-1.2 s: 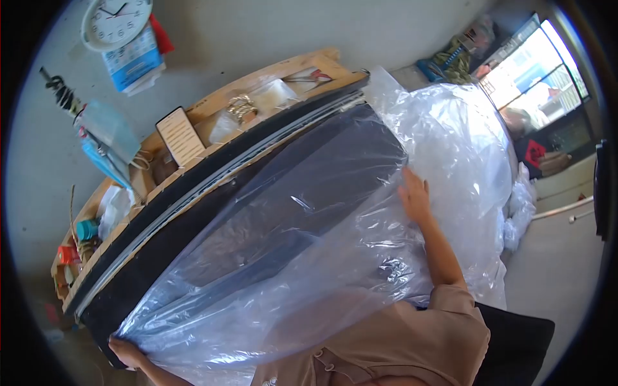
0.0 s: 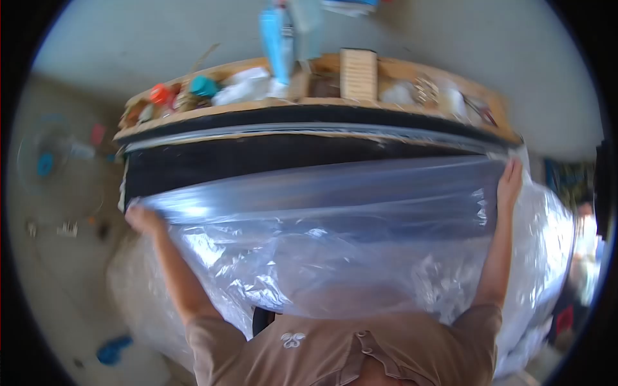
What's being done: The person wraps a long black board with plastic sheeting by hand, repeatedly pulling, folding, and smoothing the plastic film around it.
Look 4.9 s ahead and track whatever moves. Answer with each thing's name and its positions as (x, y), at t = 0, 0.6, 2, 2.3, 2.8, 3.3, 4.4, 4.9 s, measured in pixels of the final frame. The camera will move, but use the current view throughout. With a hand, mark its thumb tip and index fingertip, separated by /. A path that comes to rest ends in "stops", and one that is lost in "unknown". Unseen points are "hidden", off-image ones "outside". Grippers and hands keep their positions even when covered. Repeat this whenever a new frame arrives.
clear plastic sheeting: (328, 227) (339, 184) (371, 230) (365, 227) (393, 223) (362, 222) (275, 225) (296, 227)
left hand: (140, 206)/(135, 205) (159, 139)/(152, 143) (189, 192)/(187, 190) (173, 192)/(170, 188) (164, 178)/(164, 175) (156, 181)/(152, 181) stops
right hand: (513, 162)/(514, 160) (513, 141)/(510, 142) (410, 220)/(412, 208) (410, 229)/(412, 223) (501, 171)/(513, 166) (489, 175)/(499, 171) (257, 230)/(259, 227) (280, 274)/(284, 259)

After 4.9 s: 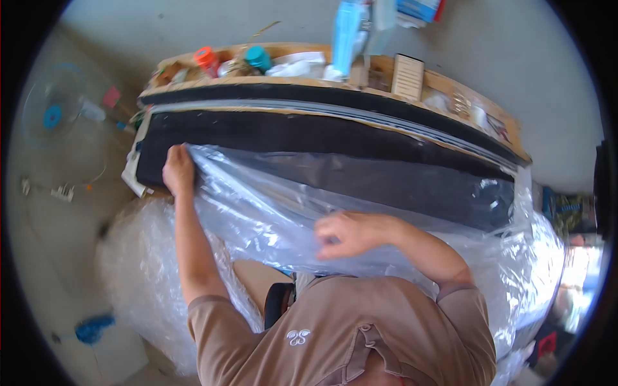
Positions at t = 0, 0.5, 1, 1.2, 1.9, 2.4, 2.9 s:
clear plastic sheeting: (343, 210) (469, 233) (424, 216) (427, 220) (416, 219) (375, 188) (432, 198)
left hand: (183, 146)/(181, 150) (185, 144)/(182, 145) (176, 147)/(172, 147) (178, 146)/(174, 146) (155, 185)/(152, 180) (211, 100)/(200, 102) (193, 114)/(184, 114)
right hand: (329, 255)/(333, 241) (568, 272)/(570, 271) (496, 241)/(507, 233) (504, 242)/(511, 234) (503, 179)/(503, 177) (512, 169)/(514, 173) (524, 189)/(530, 186)

